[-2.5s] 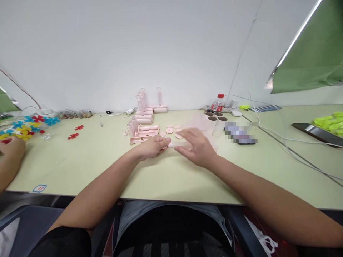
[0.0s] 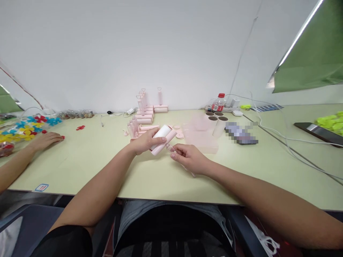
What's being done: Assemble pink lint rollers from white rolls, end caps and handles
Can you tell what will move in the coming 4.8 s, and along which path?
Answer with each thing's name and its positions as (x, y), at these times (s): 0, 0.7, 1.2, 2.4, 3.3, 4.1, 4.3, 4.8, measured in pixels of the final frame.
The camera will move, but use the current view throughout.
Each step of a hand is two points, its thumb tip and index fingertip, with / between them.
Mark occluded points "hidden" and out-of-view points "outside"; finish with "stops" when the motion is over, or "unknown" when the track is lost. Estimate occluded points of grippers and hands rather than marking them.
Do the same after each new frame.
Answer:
pink lint roller head with white roll: (163, 140) (165, 143) (166, 142) (163, 151) (161, 148) stops
translucent pink roller cover: (199, 124) (199, 124) (199, 124) (199, 129) (209, 121) (155, 143) (156, 142) (157, 144)
left hand: (185, 139)/(183, 136) (187, 143)/(182, 142) (187, 141)/(183, 139) (221, 132)/(222, 129) (232, 123)/(214, 125) (176, 136)/(174, 138) (178, 136)/(175, 141) (181, 136)/(175, 142)

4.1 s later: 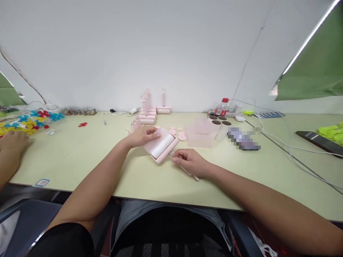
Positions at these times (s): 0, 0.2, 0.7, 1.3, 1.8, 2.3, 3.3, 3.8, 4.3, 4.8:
pink lint roller head with white roll: (164, 148) (165, 148) (165, 147) (165, 147) (157, 140) (153, 133) (157, 116) (159, 113) (165, 114) (164, 116)
translucent pink handle: (185, 167) (184, 166) (186, 166) (185, 166) (177, 154) (174, 146) (172, 129) (168, 118) (165, 102) (166, 103)
translucent pink roller cover: (158, 142) (159, 141) (160, 144) (162, 145) (153, 137) (150, 131) (154, 112) (158, 111) (165, 117) (164, 118)
left hand: (179, 136)/(176, 139) (181, 137)/(177, 141) (184, 137)/(177, 142) (186, 139)/(178, 145) (177, 130)/(173, 138) (172, 125)/(170, 132) (139, 105)/(145, 111) (140, 109)/(144, 111) (136, 108)/(140, 110) (131, 112)/(133, 113)
right hand: (189, 159)/(193, 164) (189, 159)/(195, 164) (189, 158)/(196, 163) (188, 157)/(196, 164) (192, 151)/(191, 160) (198, 142)/(200, 165) (196, 133)/(197, 144) (183, 110)/(181, 112) (182, 104)/(181, 105) (182, 116)/(183, 112)

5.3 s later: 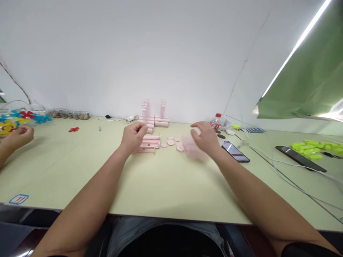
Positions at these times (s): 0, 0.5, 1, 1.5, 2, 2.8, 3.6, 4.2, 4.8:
white adhesive roll: (220, 141) (218, 142) (235, 130) (218, 130) (200, 143) (186, 154) (186, 154) (188, 148) (192, 148)
round pink end cap: hidden hidden hidden hidden (175, 143) (177, 149) (177, 149) (179, 144) (184, 140)
round pink end cap: hidden hidden hidden hidden hidden hidden hidden (165, 146) (172, 153)
left hand: (163, 127)/(163, 132) (173, 137)/(172, 143) (192, 152)/(192, 146) (185, 147)/(186, 144) (189, 151)/(188, 150) (195, 152)/(193, 147) (194, 154)/(192, 150) (183, 134)/(172, 115) (184, 156)/(184, 150)
right hand: (208, 131)/(205, 128) (231, 143)/(236, 137) (246, 129)/(256, 127) (228, 129)/(234, 126) (208, 144)/(212, 138) (196, 159)/(196, 157) (195, 159)/(193, 154) (197, 153)/(197, 149) (201, 148)/(200, 144)

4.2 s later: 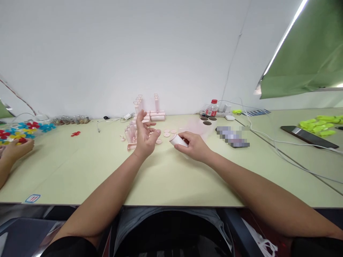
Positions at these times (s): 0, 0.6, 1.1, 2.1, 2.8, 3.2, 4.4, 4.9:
white adhesive roll: (179, 141) (183, 141) (184, 142) (185, 127) (182, 131) (183, 131) (187, 126) (188, 128)
round pink end cap: (173, 138) (178, 133) (182, 129) hidden hidden hidden hidden hidden
round pink end cap: (159, 141) (169, 147) (175, 151) (166, 135) (169, 132) (169, 133) (178, 151) (179, 152)
left hand: (175, 129)/(162, 110) (181, 149)/(182, 143) (190, 154)/(189, 142) (184, 133)/(177, 141) (188, 135)/(182, 132) (188, 135)/(183, 131) (193, 152)/(193, 151) (198, 155)/(193, 154)
right hand: (192, 145)/(192, 142) (195, 140)/(195, 136) (198, 135)/(197, 126) (210, 121)/(217, 126) (207, 125)/(214, 130) (205, 125)/(212, 130) (212, 121)/(216, 126) (213, 122)/(217, 126)

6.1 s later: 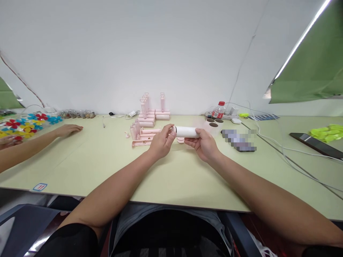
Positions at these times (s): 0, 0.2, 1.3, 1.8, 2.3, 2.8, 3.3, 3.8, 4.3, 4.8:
white adhesive roll: (188, 132) (188, 132) (198, 126) (196, 126) (194, 126) (191, 128) (184, 134) (178, 141) (174, 145) (177, 145)
round pink end cap: (174, 131) (175, 131) (189, 130) (187, 134) (185, 134) (183, 138) (179, 144) (173, 152) (171, 158) hidden
pink roller frame: (142, 143) (142, 143) (142, 143) (145, 143) (149, 142) (154, 157) (160, 159) (164, 152) (167, 151) (171, 151)
left hand: (190, 133)/(190, 126) (191, 133)/(190, 126) (205, 154)/(206, 128) (168, 141)/(170, 142) (165, 145)/(164, 145) (177, 151)/(171, 151) (183, 150)/(180, 151) (185, 142)/(185, 135) (183, 135)/(182, 132) (190, 133)/(187, 128)
right hand: (211, 129)/(211, 130) (211, 129)/(210, 130) (217, 124)/(221, 124) (211, 130)/(220, 121) (208, 131)/(218, 120) (206, 133)/(214, 121) (200, 139)/(206, 126) (194, 145)/(197, 131) (190, 151)/(193, 133) (194, 142)/(194, 133)

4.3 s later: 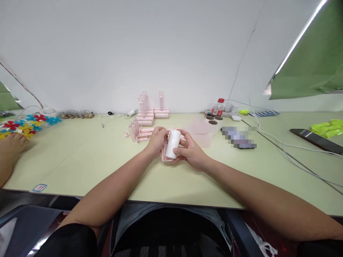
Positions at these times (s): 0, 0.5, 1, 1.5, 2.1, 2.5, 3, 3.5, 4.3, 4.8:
white adhesive roll: (173, 144) (176, 144) (178, 148) (178, 150) (179, 152) (179, 149) (179, 151) (179, 151) (178, 148) (173, 149)
pink roller frame: (166, 150) (169, 151) (173, 155) (173, 157) (173, 159) (174, 153) (174, 154) (174, 154) (174, 153) (170, 153)
left hand: (182, 134)/(181, 131) (189, 131)/(186, 127) (194, 135)/(196, 135) (193, 135)/(191, 143) (194, 135)/(190, 141) (199, 144)/(190, 137) (198, 144)/(193, 143) (198, 145)/(194, 143) (197, 139)/(190, 142) (187, 140)/(179, 148)
right hand: (189, 150)/(192, 131) (193, 141)/(193, 131) (193, 152)/(192, 133) (188, 149)/(189, 137) (188, 151)/(189, 137) (188, 154)/(189, 132) (189, 156)/(187, 132) (189, 156)/(187, 132) (188, 153)/(189, 130) (193, 158)/(184, 145)

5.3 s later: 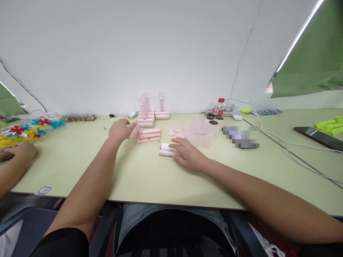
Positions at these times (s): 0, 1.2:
translucent pink handle: (135, 133) (183, 146)
left hand: (153, 124)/(147, 126) (181, 132)/(178, 141)
right hand: (191, 155)/(184, 148) (194, 149)/(190, 141)

